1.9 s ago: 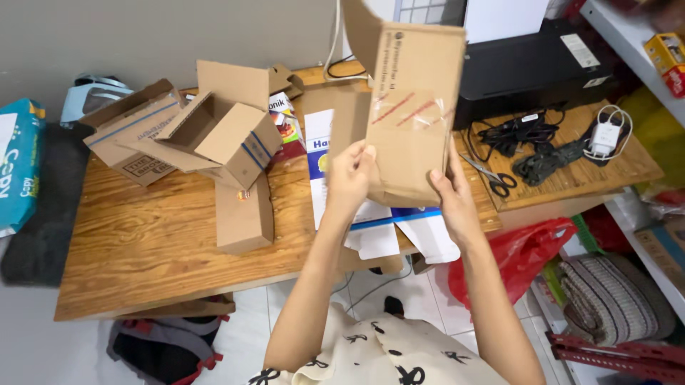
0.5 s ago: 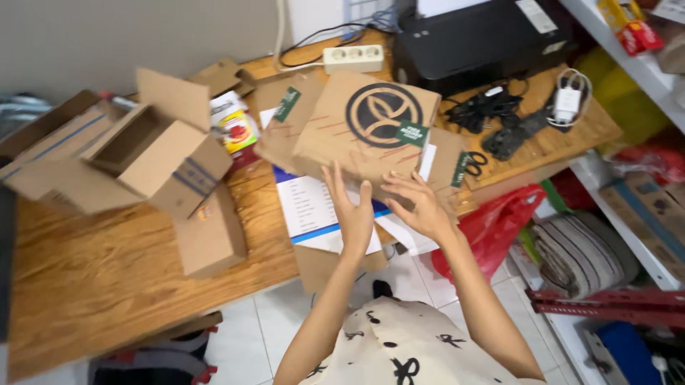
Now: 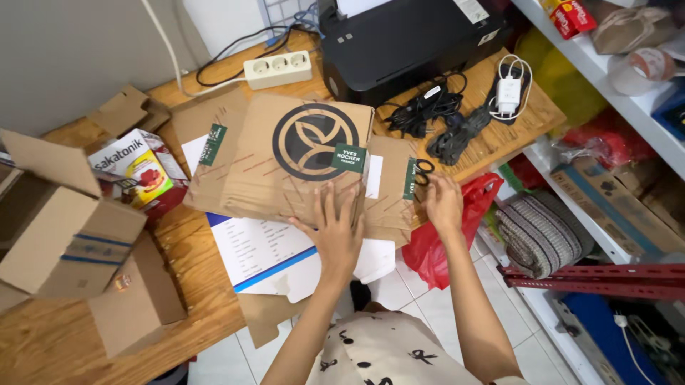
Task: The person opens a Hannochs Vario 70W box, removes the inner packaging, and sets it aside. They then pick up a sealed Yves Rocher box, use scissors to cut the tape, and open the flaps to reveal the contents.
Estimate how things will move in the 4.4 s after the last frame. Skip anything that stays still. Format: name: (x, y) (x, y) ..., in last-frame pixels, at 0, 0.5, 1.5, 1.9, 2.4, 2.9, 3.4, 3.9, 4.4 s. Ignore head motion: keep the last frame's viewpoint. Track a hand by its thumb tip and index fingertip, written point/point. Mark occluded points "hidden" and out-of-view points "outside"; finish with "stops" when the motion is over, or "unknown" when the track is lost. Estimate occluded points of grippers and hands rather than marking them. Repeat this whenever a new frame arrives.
brown Yves Rocher cardboard box: (300, 158) (290, 147) (278, 156) (278, 155) (273, 168) stops
black-handled scissors: (423, 173) (415, 190) (425, 219) (364, 214) (366, 195) (362, 241) (358, 255) (357, 240) (360, 237)
left hand: (362, 217)/(354, 189) (346, 210)/(336, 187) (330, 212)/(321, 197) (279, 183)/(249, 163) (259, 209)/(219, 190) (334, 207)/(318, 174) (340, 213)/(328, 178) (340, 217)/(323, 175) (340, 215)/(322, 175)
right hand: (431, 184)/(430, 175) (416, 196)/(424, 181) (426, 243)/(418, 223) (351, 223)/(359, 209) (354, 204)/(363, 193) (357, 247)/(355, 247) (351, 264)/(353, 272) (345, 265)/(358, 258) (351, 264)/(359, 255)

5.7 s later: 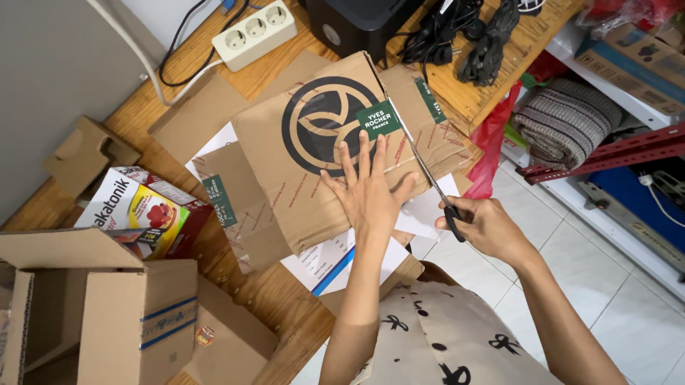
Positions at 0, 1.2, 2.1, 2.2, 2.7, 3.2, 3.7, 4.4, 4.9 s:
brown Yves Rocher cardboard box: (324, 150) (326, 152) (325, 152) (325, 152) (325, 151) (325, 151) (318, 150) (333, 159) (330, 167)
black-handled scissors: (439, 192) (441, 190) (440, 194) (437, 191) (430, 185) (428, 179) (424, 177) (358, 228) (365, 237)
left hand: (415, 178)/(381, 135) (417, 178)/(379, 136) (417, 180)/(379, 137) (416, 180)/(378, 137) (416, 178)/(379, 137) (416, 179)/(378, 137) (393, 170)/(366, 138) (291, 237)/(283, 224) (302, 246)/(292, 229)
right hand: (438, 226)/(443, 209) (437, 219)/(444, 213) (435, 222)/(438, 203) (435, 221)/(438, 204) (424, 213)/(430, 201) (418, 206)/(433, 203) (416, 202)/(415, 191) (371, 254)/(358, 241) (375, 262)/(360, 247)

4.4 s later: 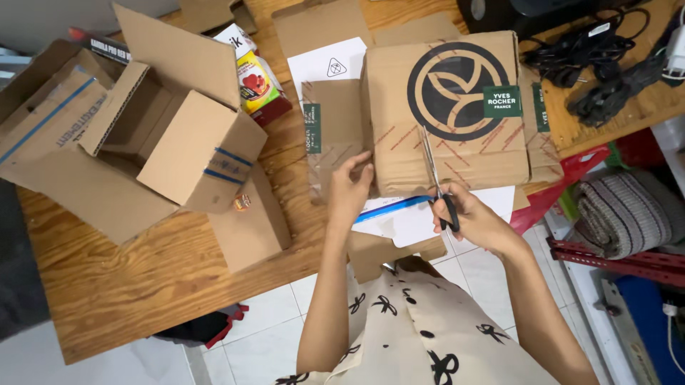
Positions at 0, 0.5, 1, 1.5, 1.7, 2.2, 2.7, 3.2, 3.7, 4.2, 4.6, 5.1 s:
brown Yves Rocher cardboard box: (445, 112) (443, 115) (440, 115) (436, 115) (443, 115) (453, 118) (468, 110) (453, 149) (455, 124) (449, 113) (452, 105) (459, 101)
black-handled scissors: (437, 184) (440, 194) (442, 198) (506, 187) (536, 183) (533, 174) (559, 162) (571, 150) (570, 133) (578, 84) (567, 74) (565, 65)
left hand: (369, 164)/(365, 151) (378, 176)/(373, 158) (382, 166)/(369, 136) (380, 159)/(372, 140) (410, 198)/(376, 150) (427, 190)/(383, 146) (416, 137)/(366, 104) (410, 103)/(342, 75) (431, 83)/(380, 53) (423, 88)/(378, 46) (424, 80)/(381, 35) (420, 83)/(370, 35)
right hand: (438, 211)/(429, 196) (439, 220)/(429, 202) (437, 221)/(434, 200) (488, 204)/(493, 187) (515, 196)/(528, 171) (516, 184)/(544, 160) (536, 188)/(564, 147) (551, 180)/(579, 131) (555, 182)/(593, 131) (575, 137)/(605, 77) (563, 131)/(589, 66) (570, 117)/(586, 52)

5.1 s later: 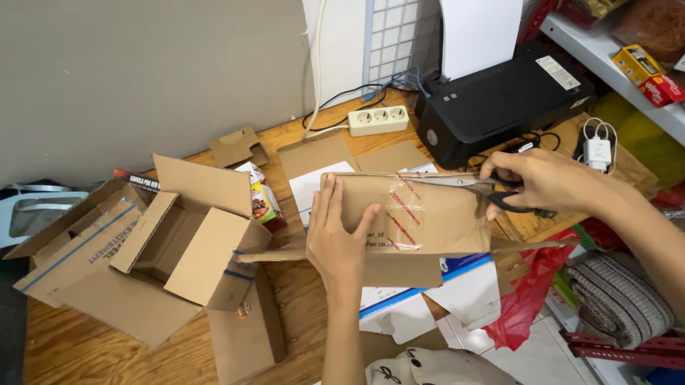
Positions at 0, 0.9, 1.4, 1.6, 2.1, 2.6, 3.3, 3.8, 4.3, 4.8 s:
brown Yves Rocher cardboard box: (405, 214) (402, 216) (403, 218) (402, 217) (409, 239) (395, 244) (396, 263) (388, 261) (399, 239) (405, 216)
black-handled scissors: (473, 183) (460, 185) (447, 184) (455, 193) (504, 211) (483, 270) (464, 207) (442, 193) (485, 191) (496, 231)
left hand: (375, 204)/(336, 177) (373, 209)/(336, 183) (374, 210)/(336, 185) (374, 211)/(336, 185) (379, 255)/(316, 224) (376, 300)/(313, 271) (366, 318)/(318, 329) (428, 316)/(367, 329) (416, 283)/(342, 274) (359, 232)/(327, 195)
right hand: (488, 217)/(484, 174) (482, 203)/(472, 183) (463, 207)/(459, 184) (477, 215)/(463, 189) (494, 237)/(495, 201) (469, 290)/(478, 256) (455, 230)/(461, 198) (430, 208)/(429, 183) (473, 213)/(477, 187) (479, 259)/(489, 232)

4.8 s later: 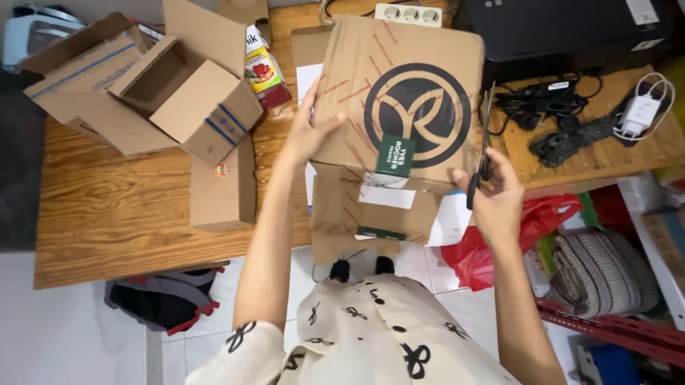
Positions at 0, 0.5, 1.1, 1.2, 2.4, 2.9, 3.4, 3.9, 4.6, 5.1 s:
brown Yves Rocher cardboard box: (396, 112) (378, 123) (357, 116) (358, 116) (390, 101) (369, 106) stops
black-handled scissors: (484, 150) (436, 175) (400, 176) (411, 175) (400, 172) (347, 168) (341, 175) (333, 167) (337, 158) (336, 149)
left hand: (345, 118)/(324, 73) (325, 102)/(323, 67) (376, 173)/(367, 146) (386, 189)/(374, 150) (359, 118)/(355, 117) (321, 138)/(320, 138) (320, 146)/(320, 148) (319, 149)/(322, 149) (325, 154)/(328, 160) (324, 158)/(327, 156)
right hand: (456, 173)/(477, 151) (412, 192)/(428, 170) (382, 193)/(390, 171) (393, 192)/(399, 173) (417, 176)/(380, 182) (361, 165)/(331, 181) (352, 170)/(332, 194) (335, 169)/(322, 186) (341, 158)/(329, 178) (339, 149)/(325, 171)

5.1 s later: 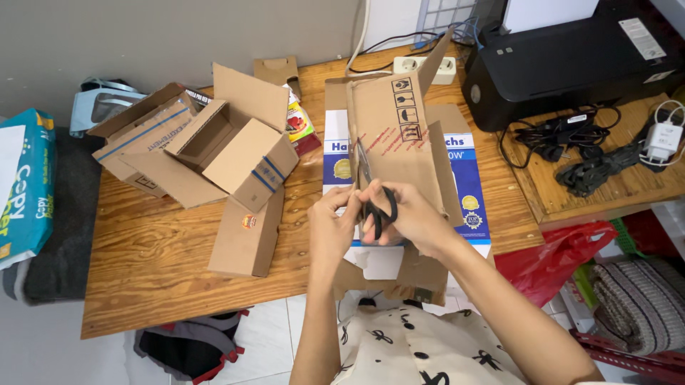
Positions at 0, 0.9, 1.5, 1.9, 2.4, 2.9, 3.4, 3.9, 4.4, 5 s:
brown Yves Rocher cardboard box: (394, 148) (392, 149) (389, 153) (418, 155) (452, 137) (421, 120) (396, 143) (398, 139) (390, 142) (380, 148)
black-handled scissors: (369, 184) (370, 184) (385, 171) (495, 155) (532, 175) (476, 157) (462, 198) (502, 199) (509, 197) (492, 201)
left hand: (357, 193)/(360, 191) (361, 204)/(364, 193) (362, 202)/(360, 195) (394, 190)/(387, 182) (430, 156)/(426, 156) (398, 149)/(408, 130) (398, 203)/(408, 186) (422, 215)/(431, 203) (440, 230)/(449, 223) (365, 193)/(336, 187)
right hand: (373, 183)/(359, 204) (373, 183)/(363, 207) (381, 178)/(381, 196) (494, 196)/(490, 170) (519, 195)/(517, 184) (452, 176)/(453, 162) (444, 215)/(455, 200) (491, 212)/(503, 210) (498, 208)/(510, 209) (374, 203)/(376, 173)

